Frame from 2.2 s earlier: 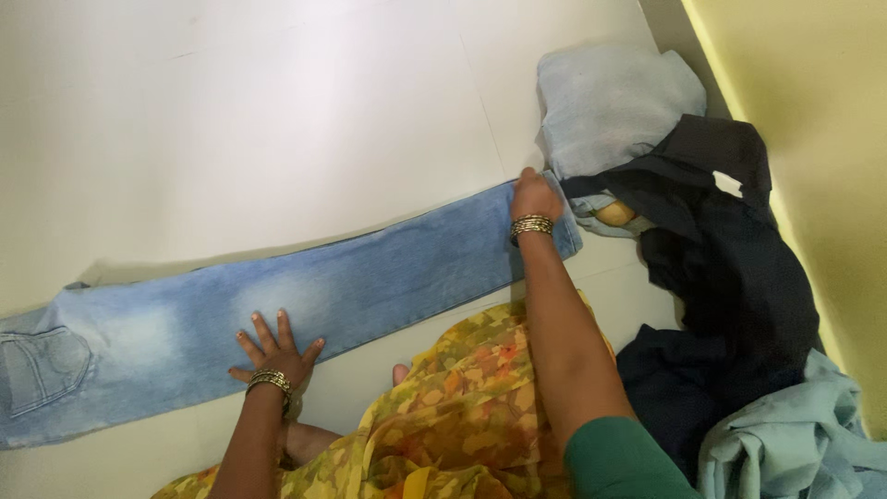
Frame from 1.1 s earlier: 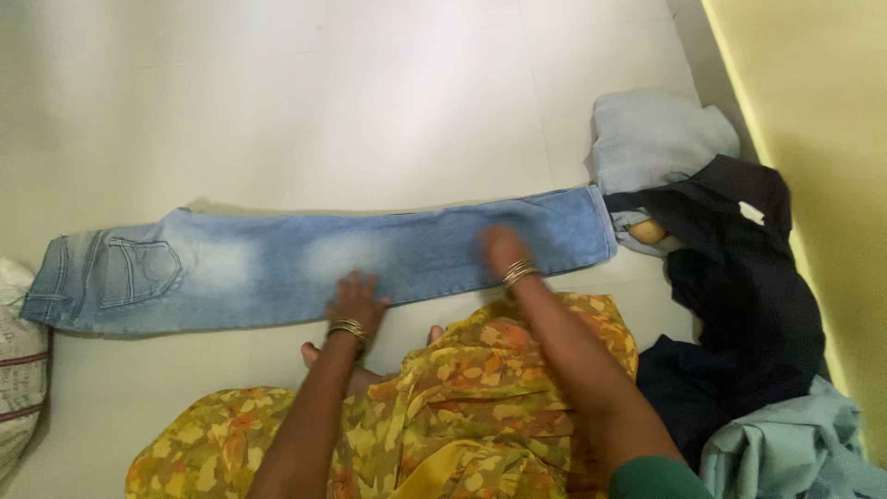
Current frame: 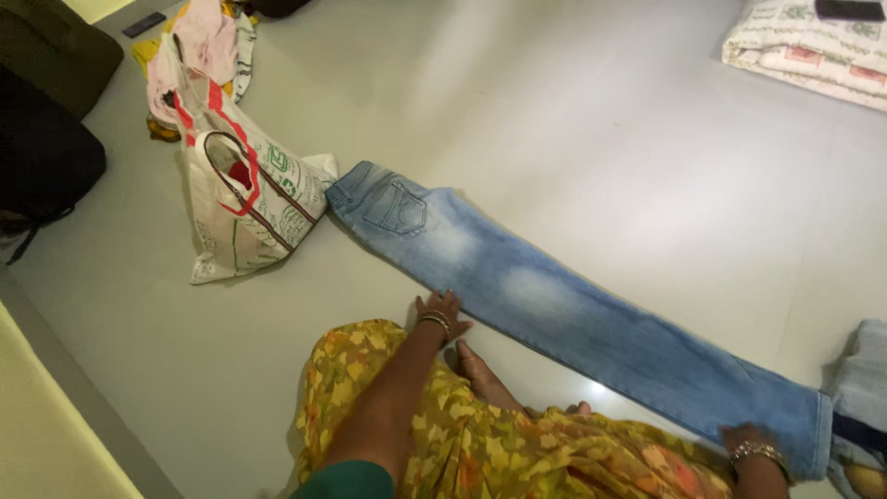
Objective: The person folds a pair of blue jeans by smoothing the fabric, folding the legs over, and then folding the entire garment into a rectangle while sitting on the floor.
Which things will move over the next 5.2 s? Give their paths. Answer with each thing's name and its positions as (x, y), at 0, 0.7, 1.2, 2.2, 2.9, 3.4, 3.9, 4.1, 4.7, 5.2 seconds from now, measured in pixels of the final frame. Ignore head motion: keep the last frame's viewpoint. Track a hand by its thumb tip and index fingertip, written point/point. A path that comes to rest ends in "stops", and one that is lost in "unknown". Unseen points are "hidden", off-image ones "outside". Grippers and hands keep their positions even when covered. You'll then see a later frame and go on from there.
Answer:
left hand: (472, 322)/(460, 295) (452, 281)/(446, 256) (408, 215)/(393, 193) (418, 208)/(404, 188) (479, 301)/(474, 271) (481, 289)/(480, 268) (538, 320)/(534, 288) (524, 316)/(517, 285) (494, 322)/(485, 291) (512, 321)/(500, 288)
right hand: (705, 417)/(736, 421) (528, 315)/(529, 292) (521, 303)/(525, 282) (527, 307)/(530, 283) (547, 321)/(560, 297) (682, 359)/(714, 343) (665, 355)/(704, 343) (704, 370)/(756, 372) (692, 357)/(722, 346) (649, 358)/(676, 341)

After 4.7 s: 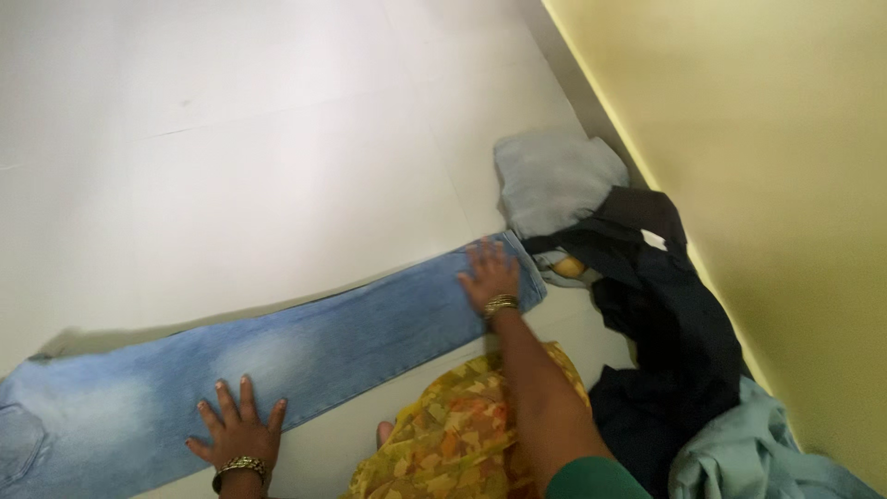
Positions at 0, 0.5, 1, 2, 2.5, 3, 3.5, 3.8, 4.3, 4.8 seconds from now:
blue jeans: (256, 374) (256, 374) (256, 374) (256, 374) (262, 357) (269, 382) (308, 423) (283, 387) (293, 318) (287, 326)
left hand: (281, 403)/(244, 381) (294, 393)/(252, 372) (317, 410)/(298, 379) outside outside outside outside outside (136, 426)/(84, 420) (157, 443)/(132, 423)
right hand: (457, 277)/(469, 246) (431, 302)/(439, 267) (435, 349)/(432, 315) (262, 468)/(280, 470) (341, 404)/(344, 415) (517, 290)/(512, 287) (562, 248)/(562, 242) (520, 244)/(530, 236) (421, 307)/(425, 272) (398, 355)/(396, 315)

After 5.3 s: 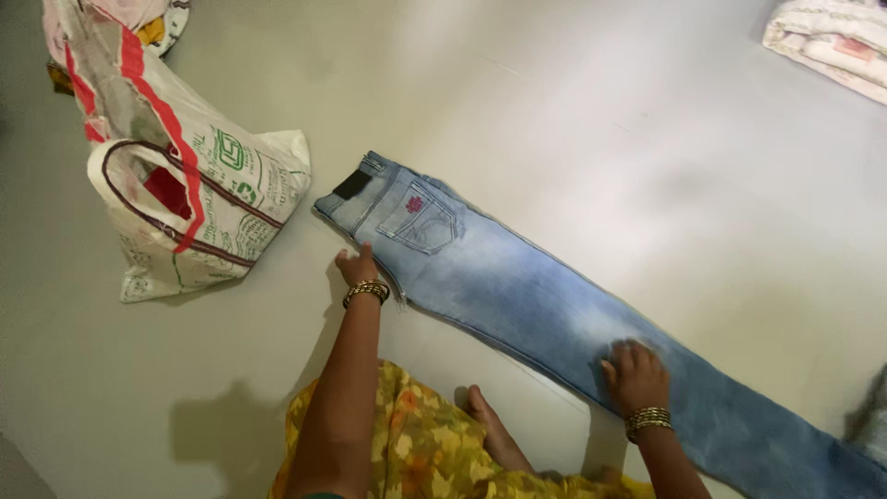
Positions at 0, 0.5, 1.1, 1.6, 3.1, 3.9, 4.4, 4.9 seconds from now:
blue jeans: (575, 322) (571, 314) (568, 317) (562, 324) (554, 328) stops
left hand: (367, 240)/(345, 245) (361, 232)/(337, 223) (449, 211)/(450, 190) (464, 196)/(451, 187) (409, 210)/(385, 183) (485, 259)/(471, 228) (526, 304)/(514, 269) (526, 301)/(508, 266)
right hand: (602, 366)/(614, 349) (582, 351)/(587, 326) (580, 353)/(586, 328) (580, 355)/(585, 330) (584, 356)/(589, 330) (578, 347)/(585, 324) (562, 330)/(573, 304) (759, 402)/(787, 387)

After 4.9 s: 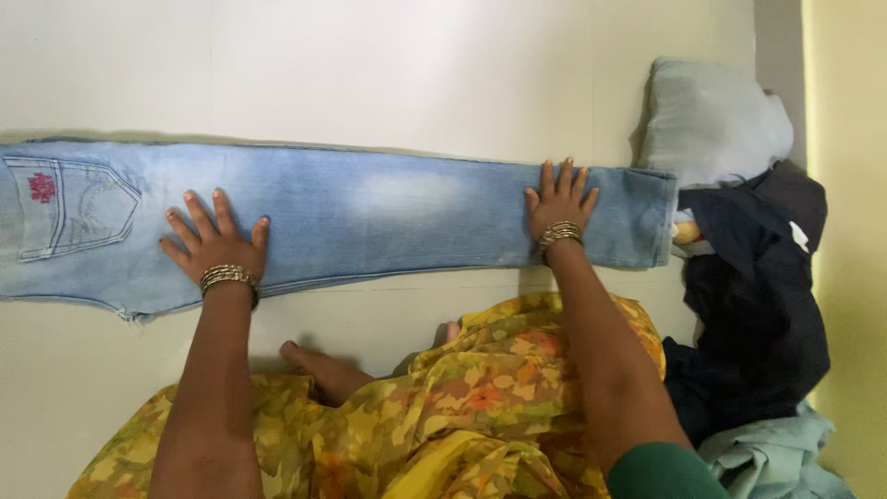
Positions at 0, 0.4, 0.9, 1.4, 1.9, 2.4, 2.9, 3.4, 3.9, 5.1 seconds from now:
blue jeans: (353, 215) (353, 215) (353, 215) (362, 219) (354, 218) (355, 222) (364, 219) (371, 220) (365, 215) (364, 217)
left hand: (268, 219)/(221, 189) (352, 251)/(318, 213) (332, 256)/(293, 222) (331, 256)/(291, 223) stops
right hand: (523, 189)/(541, 161) (437, 259)/(437, 221) (622, 200)/(633, 189) (671, 179)/(686, 176) (660, 187)/(671, 174) (649, 205)/(673, 190) (663, 192)/(683, 179) (666, 155)/(695, 145) (673, 212)/(681, 209) (662, 223)/(683, 224)

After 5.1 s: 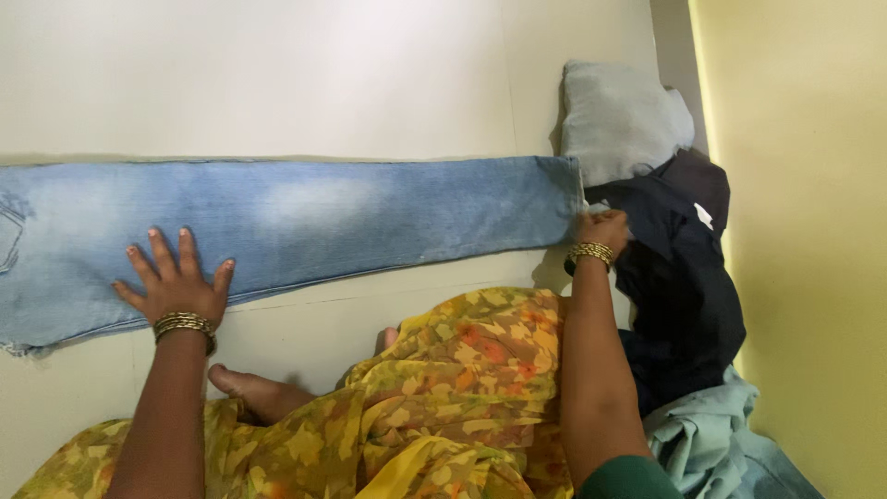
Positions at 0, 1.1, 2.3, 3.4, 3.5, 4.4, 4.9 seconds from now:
blue jeans: (270, 226) (249, 225) (274, 227) (270, 220) stops
left hand: (232, 261)/(183, 231) (328, 252)/(310, 214) (322, 286)/(300, 249) (380, 250)/(365, 218) (366, 252)/(349, 218) (297, 244)/(278, 190) (141, 229)/(79, 197)
right hand: (576, 215)/(594, 215) (370, 245)/(367, 207) (536, 208)/(539, 200) (379, 241)/(385, 205) (394, 235)/(403, 200) (257, 222)/(263, 183) (441, 187)/(454, 155)

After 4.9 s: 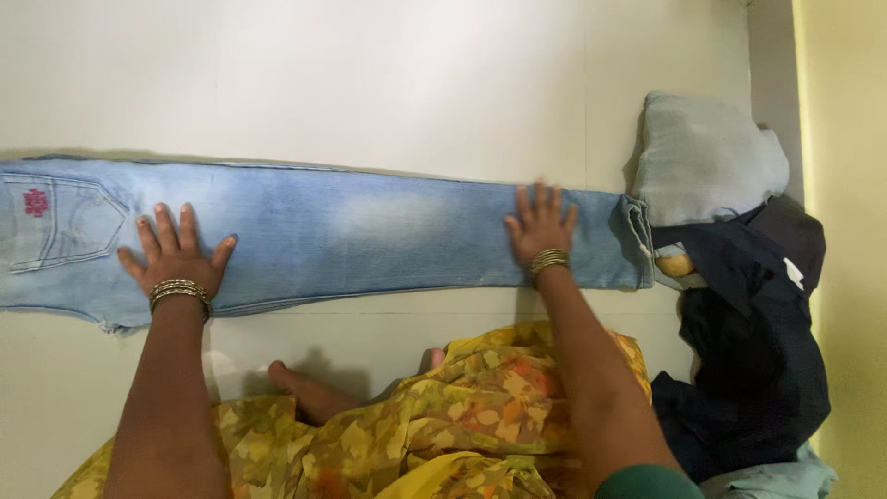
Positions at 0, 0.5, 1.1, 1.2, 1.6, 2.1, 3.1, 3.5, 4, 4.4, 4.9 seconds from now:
blue jeans: (340, 230) (340, 230) (340, 230) (340, 230) (361, 241) (350, 243) (338, 241) (332, 248) (341, 235) (338, 239) (335, 245)
left hand: (232, 239)/(186, 207) (331, 299)/(295, 265) (154, 343)/(113, 327) (111, 342)/(65, 344) (129, 333)/(144, 337) (134, 337)/(140, 336) (109, 328)/(117, 325) (90, 349)/(81, 345) (113, 348)/(116, 339) (110, 340)/(123, 333) (125, 337)/(128, 346)
right hand: (507, 217)/(522, 186) (514, 281)/(525, 249) (461, 331)/(463, 288) (462, 333)/(464, 288) (468, 332)/(473, 294) (464, 328)/(468, 285) stops

